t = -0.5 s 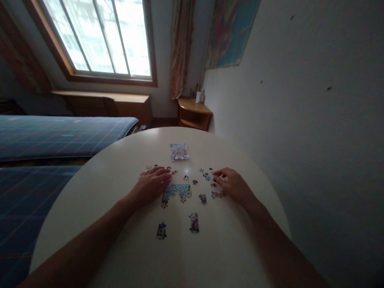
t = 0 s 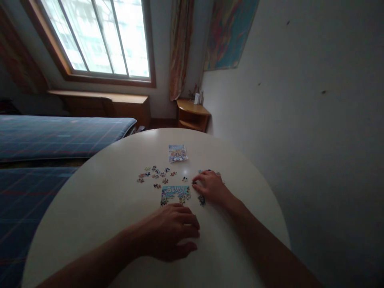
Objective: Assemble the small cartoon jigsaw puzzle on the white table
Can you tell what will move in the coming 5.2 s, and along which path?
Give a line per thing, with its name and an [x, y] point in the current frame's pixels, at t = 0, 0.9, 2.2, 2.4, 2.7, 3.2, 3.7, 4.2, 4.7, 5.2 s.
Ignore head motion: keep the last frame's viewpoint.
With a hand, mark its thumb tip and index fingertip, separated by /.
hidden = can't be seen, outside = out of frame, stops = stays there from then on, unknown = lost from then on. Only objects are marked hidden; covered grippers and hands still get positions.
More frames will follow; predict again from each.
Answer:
small dark jigsaw piece: [194, 183] [191, 208] [192, 210] [192, 211] [191, 212] [191, 214] [191, 213] [192, 211] [192, 211] [194, 217]
left hand: [196, 249]/[199, 242] [193, 270]/[191, 259] stops
right hand: [194, 186]/[193, 182] [193, 206]/[189, 208] [194, 209]/[187, 212] [193, 209]/[188, 212] [192, 211]/[190, 213] [191, 215]/[192, 213] [189, 219]/[189, 213] [193, 215]/[189, 212] [194, 214]/[191, 211] [206, 203]/[203, 197]

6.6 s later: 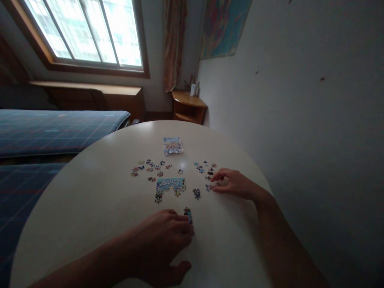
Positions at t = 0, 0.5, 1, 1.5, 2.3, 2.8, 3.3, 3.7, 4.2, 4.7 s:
small dark blue cluster of jigsaw pieces: [197, 194] [197, 194] [197, 194] [197, 194] [197, 194] [196, 193] [193, 195] [190, 195] [185, 194] [185, 195]
right hand: [214, 189]/[212, 182] [220, 181]/[219, 181] [206, 193]/[206, 186] [210, 192]/[208, 186] [210, 184]/[207, 181] [199, 202]/[197, 191] [196, 201]/[194, 192] [193, 201]/[192, 193] [188, 203]/[186, 193] [188, 201]/[186, 192]

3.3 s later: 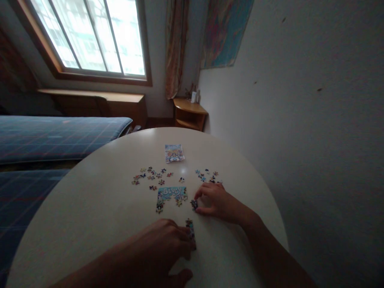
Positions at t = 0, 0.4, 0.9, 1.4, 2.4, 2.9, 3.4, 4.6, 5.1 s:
small pinkish jigsaw piece: hidden hidden hidden hidden hidden [211, 196] [211, 196] [206, 199] [183, 200]
left hand: [186, 279]/[191, 272] [188, 278]/[194, 272] [186, 280]/[191, 273] [186, 278]/[191, 275] [189, 270]/[194, 266] [193, 258]/[195, 261] [194, 251]/[204, 226] [191, 238]/[201, 221] [176, 203]/[181, 198]
right hand: [197, 211]/[196, 202] [195, 211]/[193, 202] [189, 212]/[188, 202] [189, 211]/[187, 202] [207, 200]/[202, 196] [211, 200]/[208, 193] [220, 199]/[215, 193] [209, 202]/[203, 200] [188, 202]/[184, 201]

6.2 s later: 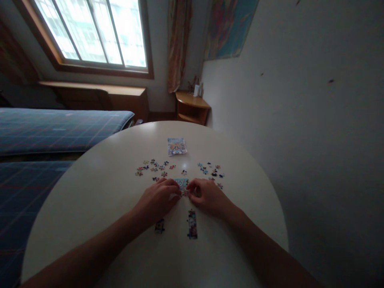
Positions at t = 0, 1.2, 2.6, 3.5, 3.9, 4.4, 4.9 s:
small pinkish jigsaw piece: [184, 193] [186, 201] [189, 194] [189, 193] [189, 194] [185, 193] [185, 193]
left hand: [177, 196]/[180, 196] [178, 198]/[181, 196] [180, 204]/[187, 196] [181, 205]/[187, 194] [185, 212]/[187, 194] [183, 208]/[189, 194] [181, 211]/[186, 198]
right hand: [192, 196]/[187, 193] [190, 202]/[188, 202] [191, 194]/[189, 194] [194, 195]/[190, 194] [192, 197]/[190, 196] [188, 195]/[186, 195] [189, 197]/[184, 195]

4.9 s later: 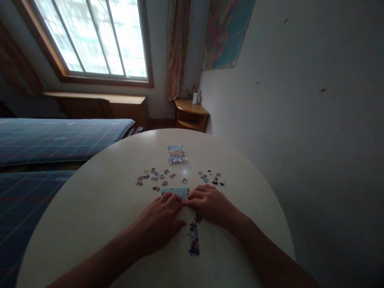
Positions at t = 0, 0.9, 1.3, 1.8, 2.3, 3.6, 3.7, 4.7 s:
left hand: [182, 222]/[187, 208] [179, 222]/[187, 211] [177, 221]/[185, 212] [176, 221]/[188, 210] [176, 218]/[189, 209] stops
right hand: [190, 207]/[185, 205] [190, 205]/[186, 207] [191, 209]/[190, 203] stops

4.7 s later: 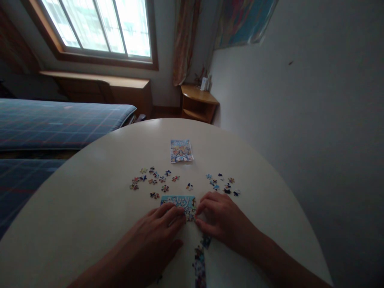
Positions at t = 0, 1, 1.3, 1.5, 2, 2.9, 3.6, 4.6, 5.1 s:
small pinkish jigsaw piece: [193, 218] [193, 218] [193, 233] [194, 233] [197, 236] [199, 242] [199, 249] [196, 245] [195, 247]
purple strip of joined jigsaw pieces: [200, 274] [200, 274] [200, 274] [200, 274] [200, 274] [200, 274] [200, 282] [196, 276] [196, 278]
left hand: [174, 237]/[189, 227] [174, 237]/[189, 227] [176, 238]/[190, 226] [177, 239]/[190, 227] [174, 251]/[196, 236] [174, 250]/[201, 242] [176, 258]/[201, 252] [181, 263]/[193, 269] [185, 275]/[205, 269]
right hand: [199, 221]/[198, 216] [201, 225]/[194, 223] [203, 236]/[197, 236] [210, 243]/[201, 233] [212, 246]/[210, 233] [201, 243]/[202, 239] [204, 261]/[203, 243] [215, 245]/[208, 227] [213, 241]/[210, 235]

